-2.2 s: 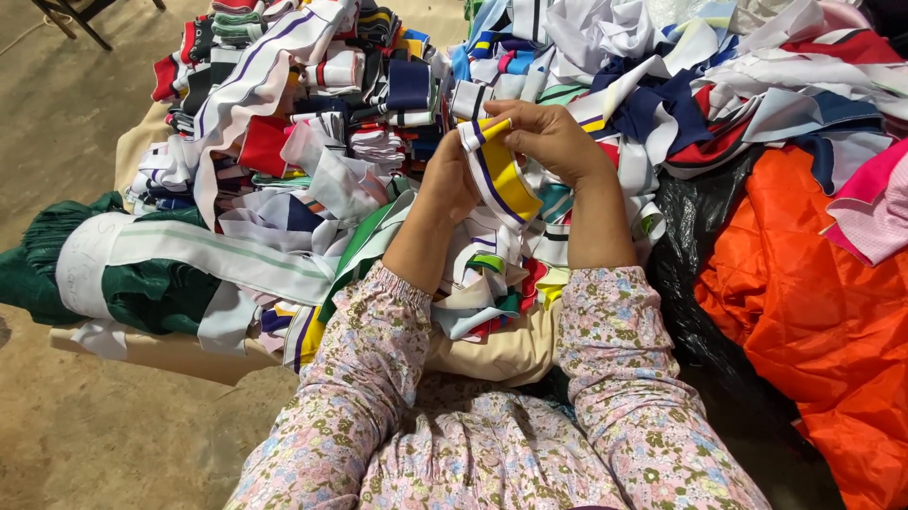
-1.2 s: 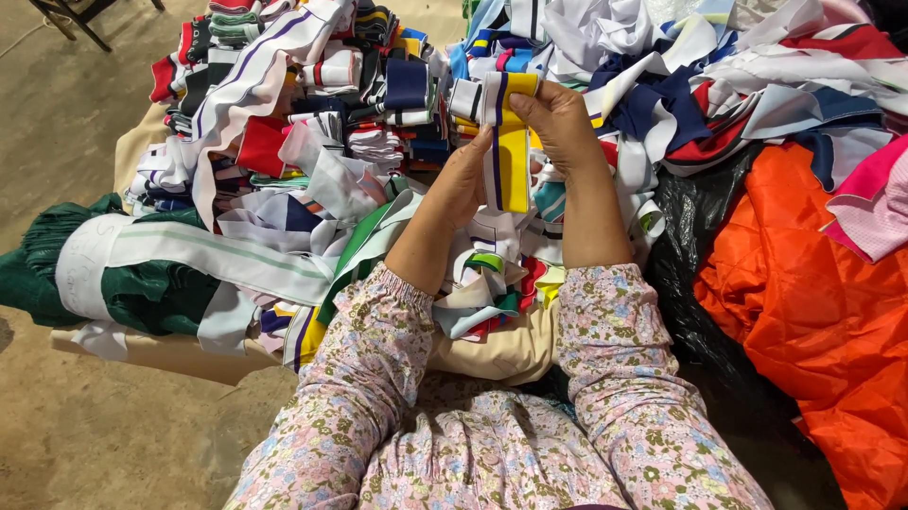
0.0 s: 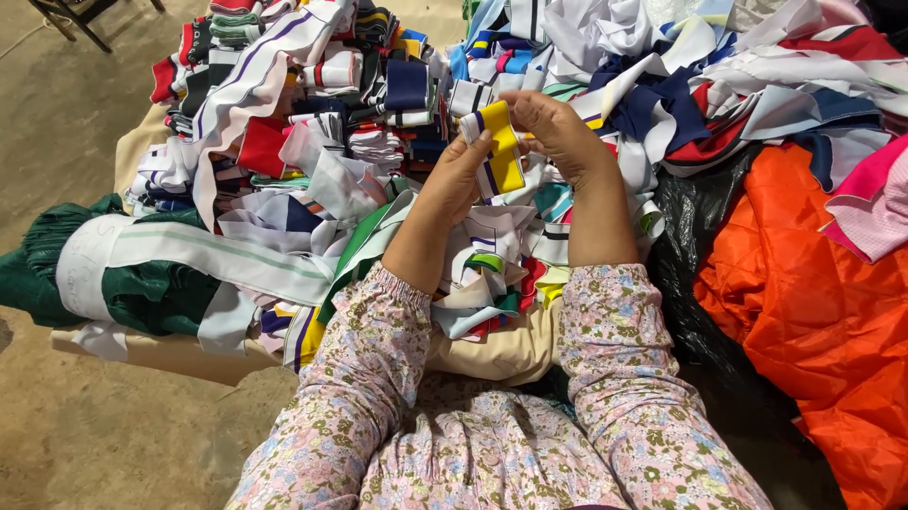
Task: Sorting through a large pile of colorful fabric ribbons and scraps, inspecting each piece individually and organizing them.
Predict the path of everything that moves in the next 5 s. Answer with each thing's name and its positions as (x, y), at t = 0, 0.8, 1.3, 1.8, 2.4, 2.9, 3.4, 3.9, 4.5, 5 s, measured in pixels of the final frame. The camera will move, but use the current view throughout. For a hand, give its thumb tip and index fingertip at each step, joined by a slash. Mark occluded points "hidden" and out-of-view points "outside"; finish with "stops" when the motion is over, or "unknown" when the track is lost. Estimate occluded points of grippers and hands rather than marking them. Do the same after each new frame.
yellow ribbon with navy and white stripes: (495, 147) (478, 138) (487, 153) (474, 170) (472, 178) stops
left hand: (488, 134)/(497, 127) (470, 138)/(448, 102) (466, 138)/(439, 97) (449, 125)/(448, 106) (457, 127)/(465, 122) (448, 123)/(461, 113) (451, 121)/(461, 106) (448, 121)/(459, 105) (452, 121)/(473, 112) (512, 158)/(522, 142)
right hand: (505, 108)/(493, 95) (501, 121)/(482, 107) (483, 149)/(483, 142) (471, 167)/(474, 160) (576, 116)/(570, 84) (491, 122)/(497, 87) (468, 135)/(460, 99) (501, 124)/(482, 87) (520, 135)/(515, 136) (506, 92)/(506, 111)

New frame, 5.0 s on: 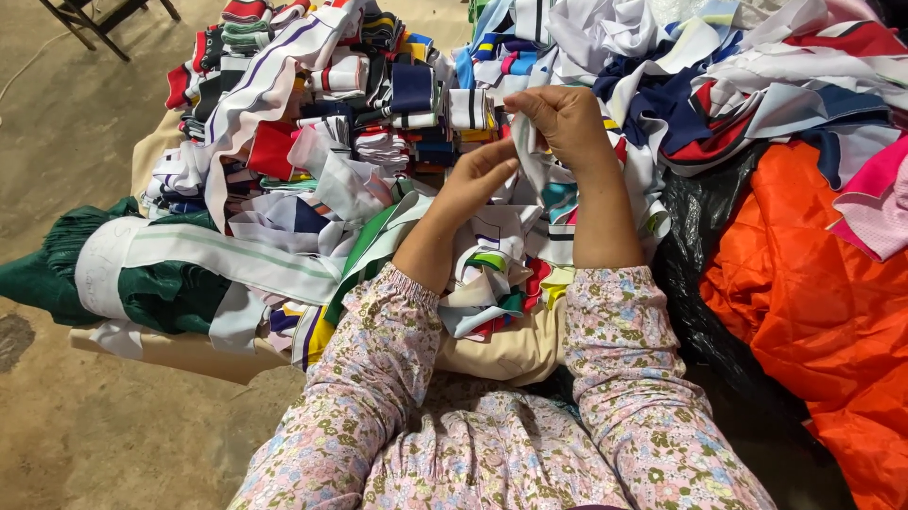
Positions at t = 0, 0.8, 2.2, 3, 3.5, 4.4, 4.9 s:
white ribbon with green stripe: (529, 149) (552, 133) (582, 66) (562, 97) stops
plain white fabric strip: hidden (509, 191) (567, 156) (493, 167) (609, 132) (602, 123) (532, 183)
left hand: (516, 163)/(527, 147) (500, 147)/(506, 120) (499, 193)/(509, 198) (481, 153)/(489, 151) (525, 222)/(548, 213) (498, 189)/(520, 197) (476, 139)/(482, 126)
right hand: (509, 97)/(510, 116) (605, 89)/(573, 84) (629, 52)/(628, 49) (563, 94)/(568, 57) (667, 50)/(637, 45) (652, 57)/(618, 37) (539, 165)/(516, 128)

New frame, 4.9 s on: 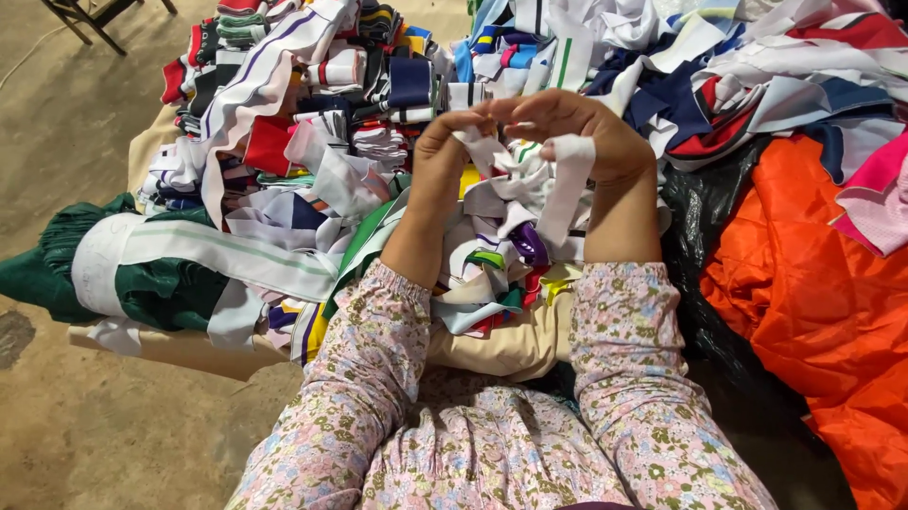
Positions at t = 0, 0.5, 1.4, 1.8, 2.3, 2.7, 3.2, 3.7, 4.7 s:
white ribbon with green stripe: (559, 78) (546, 106) (546, 116) (514, 150) (497, 129) (513, 137) (508, 131) (478, 167) (490, 163)
plain white fabric strip: (532, 177) (508, 260) stops
left hand: (474, 134)/(481, 121) (445, 150)/(471, 120) (499, 150)/(512, 138) (495, 148)/(507, 150) (470, 126)/(487, 111) (476, 133)/(486, 100) (502, 167)/(517, 165) (456, 125)/(477, 121) (471, 129)/(490, 161)
right hand: (538, 159)/(515, 122) (544, 144)/(523, 125) (588, 52)/(581, 64) (542, 92)/(526, 78) (502, 118)/(498, 111) (533, 69)/(517, 53) (524, 73)/(489, 48) (484, 128)/(478, 130) (485, 97)/(481, 90)

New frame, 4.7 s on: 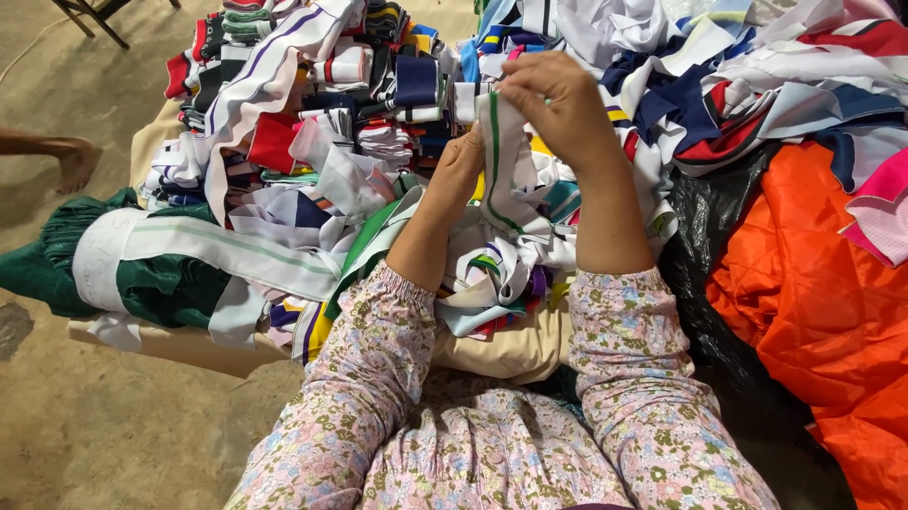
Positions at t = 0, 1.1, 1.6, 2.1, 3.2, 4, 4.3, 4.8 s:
white ribbon with green stripe: (502, 159) (505, 150) (501, 154) (504, 167) (535, 140) (512, 150) (516, 155) (521, 158)
left hand: (482, 125)/(500, 157) (518, 155)/(513, 110) (487, 123)/(487, 125) (495, 128)/(498, 144) (512, 157)/(520, 160) (506, 136)/(496, 108) (504, 139)/(500, 139) (516, 152)/(499, 153)
right hand: (498, 93)/(494, 85) (528, 61)/(524, 90) (511, 83)/(537, 115) (513, 93)/(505, 76) (595, 58)/(589, 62) (515, 92)/(507, 95) (511, 99)/(504, 95) (527, 111)/(529, 111)

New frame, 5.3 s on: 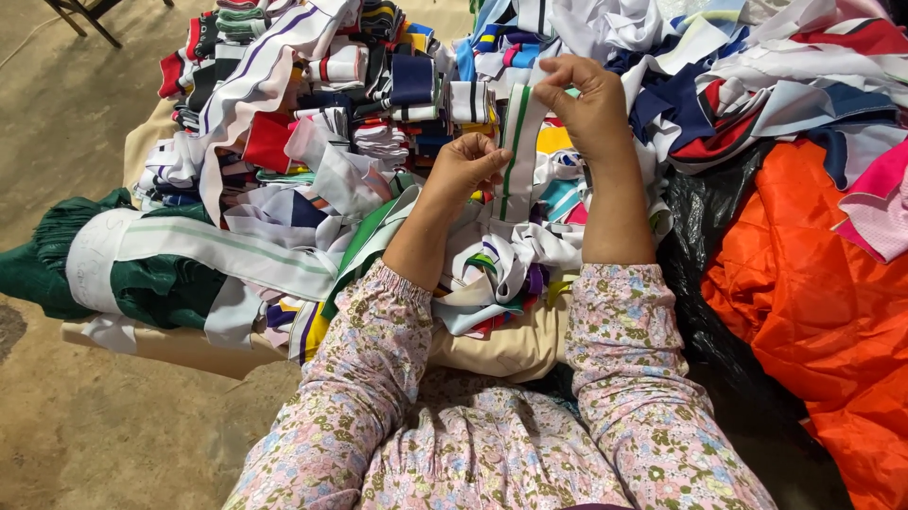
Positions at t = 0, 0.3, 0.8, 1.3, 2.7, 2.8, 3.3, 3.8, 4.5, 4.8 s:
white ribbon with green stripe: (518, 149) (519, 154) (520, 147) (531, 129) (509, 151) (513, 156) (511, 127) (513, 162) (507, 171) (497, 169)
left hand: (510, 151)/(492, 157) (505, 143)/(510, 141) (511, 152)/(515, 147) (486, 127)/(478, 89) (492, 133)/(508, 127) (501, 138)/(517, 132) (471, 119)/(486, 105) (478, 134)/(556, 163) (501, 135)/(531, 133) (469, 117)/(506, 128)
right hand: (535, 89)/(543, 92) (532, 89)/(533, 93) (525, 79)/(523, 86) (582, 41)/(571, 50) (519, 116)/(518, 100) (513, 129)/(509, 109) (526, 101)/(522, 104) (530, 105)/(524, 121) (513, 109)/(512, 104) (491, 176)/(490, 148)

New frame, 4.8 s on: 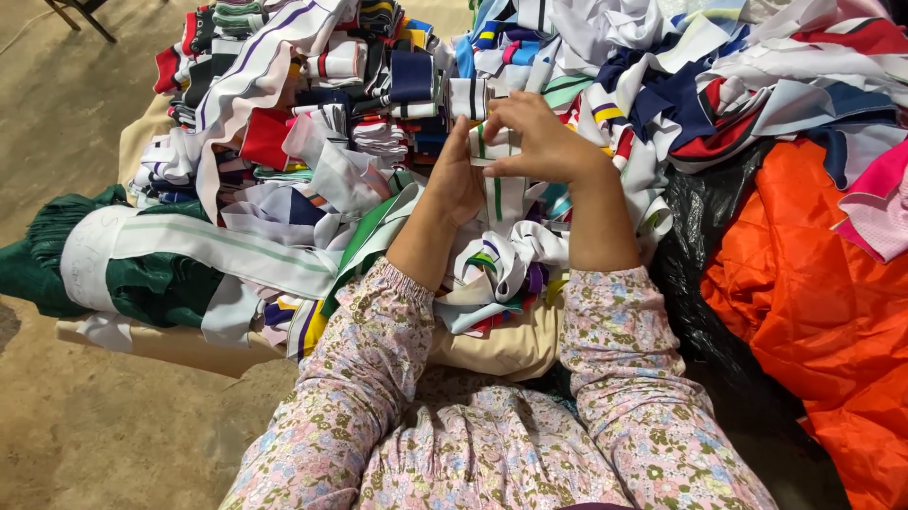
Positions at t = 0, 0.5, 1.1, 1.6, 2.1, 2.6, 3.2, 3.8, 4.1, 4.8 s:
white ribbon with green stripe: (497, 167) (504, 170) (501, 171) (508, 156) (541, 120) (518, 145) (483, 149) (496, 153) (506, 138) (489, 150)
left hand: (469, 115)/(506, 126) (468, 112)/(508, 125) (456, 108)/(497, 116) (516, 161)/(516, 153) (513, 169)/(525, 137) (525, 162)/(535, 171) (458, 111)/(492, 110) (495, 137)/(510, 127) (502, 137)/(515, 145) (458, 111)/(491, 112)
right hand: (490, 174)/(489, 146) (493, 133)/(487, 139) (490, 161)/(474, 137) (511, 113)/(497, 115) (568, 60)/(561, 77) (528, 79)/(528, 97) (482, 144)/(470, 133) (509, 100)/(503, 133) (515, 92)/(513, 98) (496, 148)/(482, 131)

